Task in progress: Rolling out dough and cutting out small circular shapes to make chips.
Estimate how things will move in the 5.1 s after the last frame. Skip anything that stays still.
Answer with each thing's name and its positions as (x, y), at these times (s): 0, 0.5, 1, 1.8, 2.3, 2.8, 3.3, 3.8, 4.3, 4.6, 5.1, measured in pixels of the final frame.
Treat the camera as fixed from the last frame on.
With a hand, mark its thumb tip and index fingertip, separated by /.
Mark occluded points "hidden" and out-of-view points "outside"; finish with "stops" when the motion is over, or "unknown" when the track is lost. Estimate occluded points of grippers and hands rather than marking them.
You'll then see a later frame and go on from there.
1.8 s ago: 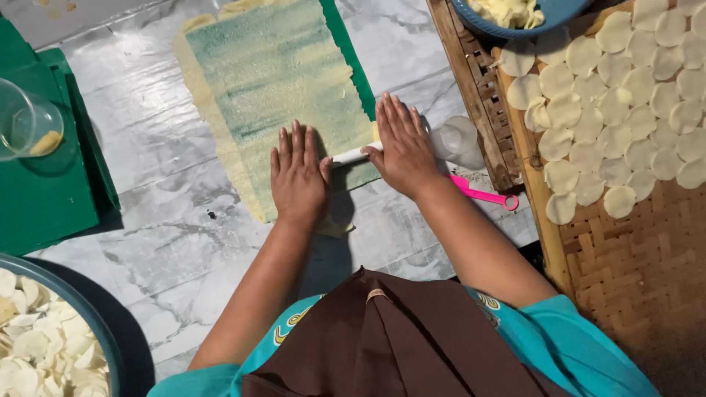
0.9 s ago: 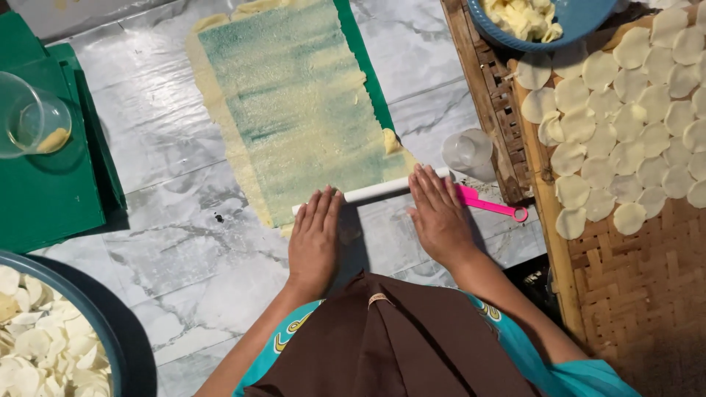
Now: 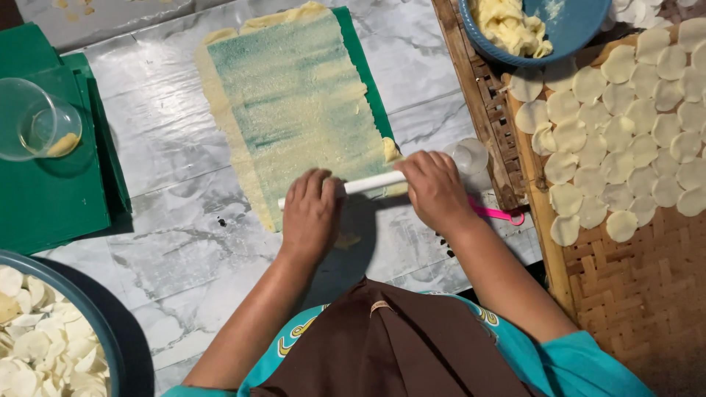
white rolling pin: (355, 186) (355, 148) (343, 139) (353, 148) (370, 188) (358, 163) (337, 128) (344, 109) (269, 76) (250, 108) (276, 113)
small dough scrap: (346, 240) (346, 240) (346, 240) (346, 240) (346, 240) (346, 240) (346, 240) (346, 240) (332, 228) (375, 135) (350, 83)
left hand: (339, 196)/(337, 179) (341, 145)/(321, 114) (324, 120)/(299, 91) (318, 103)/(289, 68) (351, 204)/(335, 167) (336, 179)/(340, 156) (311, 102)/(287, 70) (329, 123)/(323, 108) (276, 117)/(272, 105) (262, 152)/(258, 137) (283, 151)/(271, 131)
right hand: (409, 177)/(399, 168) (371, 141)/(388, 102) (352, 117)/(374, 77) (374, 100)/(402, 61) (401, 193)/(409, 155) (409, 156)/(401, 136) (347, 84)/(367, 44) (343, 176)/(341, 176) (347, 237)/(346, 224) (397, 154)/(396, 140) (368, 105)/(368, 95)

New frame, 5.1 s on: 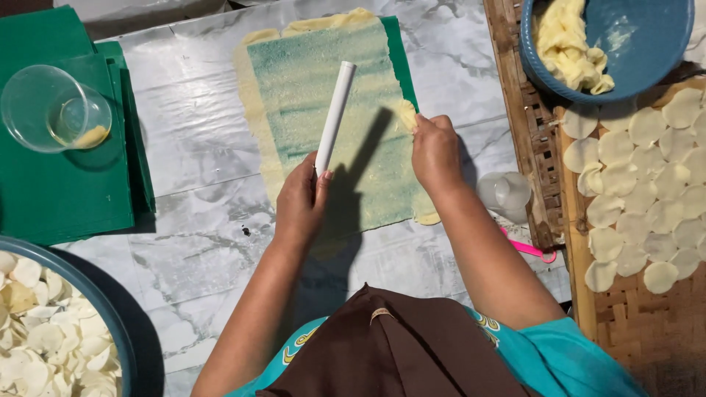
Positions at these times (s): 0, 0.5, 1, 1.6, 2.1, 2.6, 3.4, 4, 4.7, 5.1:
white rolling pin: (329, 137) (363, 132) (385, 141) (389, 135) (389, 134) (388, 130) (382, 109) (374, 85) (388, 89) (408, 133)
small dough scrap: (407, 115) (418, 106) (418, 106) (418, 106) (418, 106) (418, 106) hidden hidden hidden hidden
left hand: (332, 176)/(320, 153) (350, 163)/(351, 133) (393, 160)/(396, 123) (392, 135)/(394, 125) (394, 124)/(374, 87) (388, 105)/(369, 72) (364, 53)/(340, 20) (357, 57)/(335, 24) (374, 91)/(370, 86) (391, 103)/(372, 64)
right hand: (416, 133)/(417, 123) (461, 95)/(454, 89) (439, 134)/(449, 100) (444, 131)/(437, 107) (423, 125)/(441, 90) (414, 111)/(437, 78) (404, 55)/(427, 21) (400, 43)/(421, 13) (509, 91)/(499, 77) (419, 101)/(442, 66)

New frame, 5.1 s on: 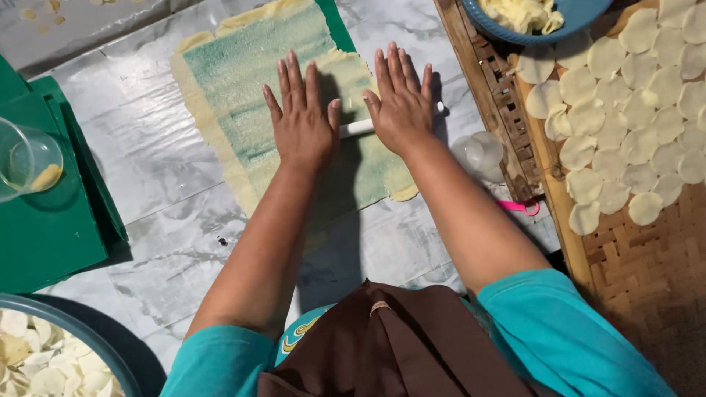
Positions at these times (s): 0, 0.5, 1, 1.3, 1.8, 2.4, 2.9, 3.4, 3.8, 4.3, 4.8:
white rolling pin: (362, 127) (369, 165) (385, 202) (352, 181) (133, 223) (150, 218) (153, 212) (147, 196) (147, 194) (137, 200) (133, 197)
pink spatula: (511, 206) (511, 206) (511, 206) (511, 206) (511, 206) (511, 206) (461, 221) (464, 223) (446, 224) (272, 44) (289, 18)
strip of dough trimming: hidden hidden hidden hidden hidden hidden (230, 50) (230, 50) (230, 50) (230, 50) (237, 34)
left hand: (337, 100)/(307, 63) (348, 136)/(322, 100) (357, 222)/(359, 201) (325, 221)/(319, 213) (186, 268)/(196, 255) (196, 265)/(204, 251) (211, 253)/(169, 244) (213, 250)/(209, 221) (210, 248)/(211, 221) (199, 254)/(198, 225) (199, 254)/(197, 223)
right hand: (366, 92)/(382, 51) (388, 121)/(394, 84) (397, 192)/(398, 161) (411, 195)/(409, 174) (296, 278)/(297, 274) (330, 270)/(326, 258) (466, 238)/(464, 216) (471, 247)/(476, 209) (450, 244)/(447, 230) (274, 43)/(276, 38) (296, 13)/(301, 19)

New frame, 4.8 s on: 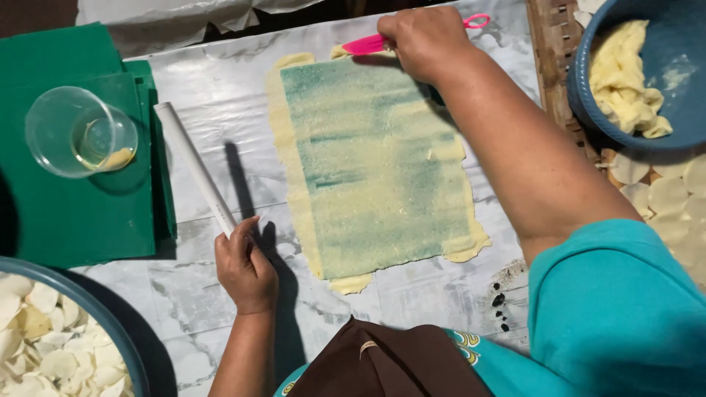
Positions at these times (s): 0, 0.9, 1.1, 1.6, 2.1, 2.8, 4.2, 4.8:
white rolling pin: (204, 182) (213, 186) (212, 189) (218, 195) (218, 196) (364, 151) (428, 101) (423, 80)
pink spatula: (386, 42) (497, 106) (526, 123) stops
strip of dough trimming: (344, 50) (380, 45) (378, 50) (357, 57) (424, 15) (468, 68) stops
left hand: (250, 250)/(257, 219) (255, 249)/(261, 222) (256, 251)/(261, 227) (261, 253)/(267, 226) (259, 253)/(267, 230) (327, 183)/(329, 157) (403, 102)/(392, 62) (398, 40)/(374, 1)
right hand: (393, 39)/(396, 45) (486, 92)/(490, 64) (423, 53)/(415, 31) (368, 62)/(365, 40) (425, 33)/(428, 21) (494, 84)/(483, 77) (435, 114)/(460, 72) (437, 41)/(456, 3)

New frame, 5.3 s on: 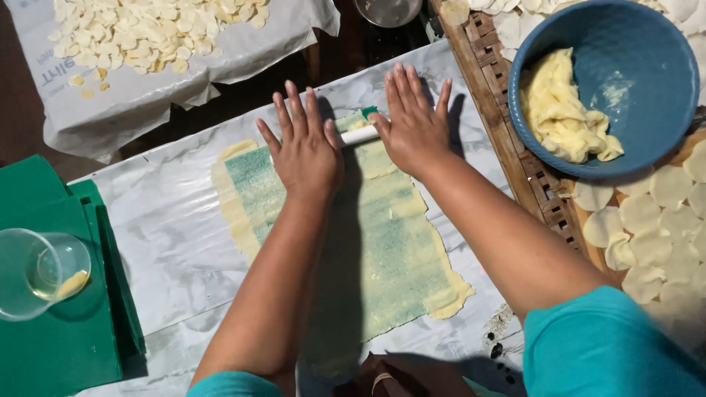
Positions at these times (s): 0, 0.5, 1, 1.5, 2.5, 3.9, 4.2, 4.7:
white rolling pin: (355, 137) (348, 104) (364, 198) (356, 165) (348, 90) (328, 262) (336, 295) (345, 326)
left hand: (329, 123)/(306, 93) (329, 124)/(321, 100) (340, 208)/(336, 195) (330, 128)/(303, 96) (336, 81)/(302, 54) (273, 244)/(247, 216) (301, 317)/(277, 282) (320, 335)/(300, 300)
right hand: (374, 113)/(392, 74) (372, 89)/(375, 71) (419, 190)/(406, 162) (375, 114)/(390, 72) (359, 35)/(369, 37) (355, 226)/(359, 191) (371, 301)/(376, 258) (372, 326)/(376, 288)

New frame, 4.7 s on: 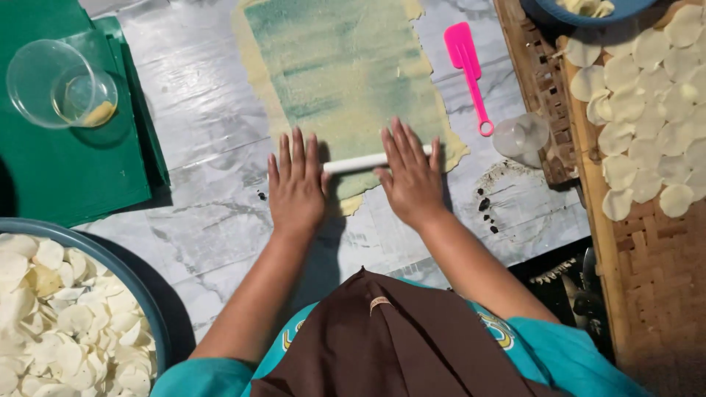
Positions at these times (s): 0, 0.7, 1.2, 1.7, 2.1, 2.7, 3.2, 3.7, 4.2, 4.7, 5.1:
white rolling pin: (353, 164) (407, 146) (397, 168) (403, 220) (243, 173) (241, 173) (241, 171) (241, 170) (234, 174) stops
small clear plastic cutter cup: (522, 138) (522, 138) (522, 138) (511, 143) (454, 154) (445, 145) (430, 146) (425, 146) (432, 146) (430, 116) (420, 107)
left hand: (329, 171)/(313, 134) (381, 164)/(378, 150) (400, 158)/(380, 125) (401, 223)/(409, 203) (253, 177)/(243, 163) (248, 174)/(239, 162) (247, 174)/(240, 161) (246, 168)/(229, 167) (242, 171)/(219, 164) stops
right hand: (377, 169)/(384, 131) (493, 118)/(489, 101) (417, 141)/(421, 106) (497, 160)/(523, 131) (454, 170)/(453, 171) (449, 163)/(446, 164) (434, 163)/(435, 148) (421, 116)/(426, 127) (415, 144)/(430, 113) (426, 137)/(443, 95) (406, 118)/(423, 86)

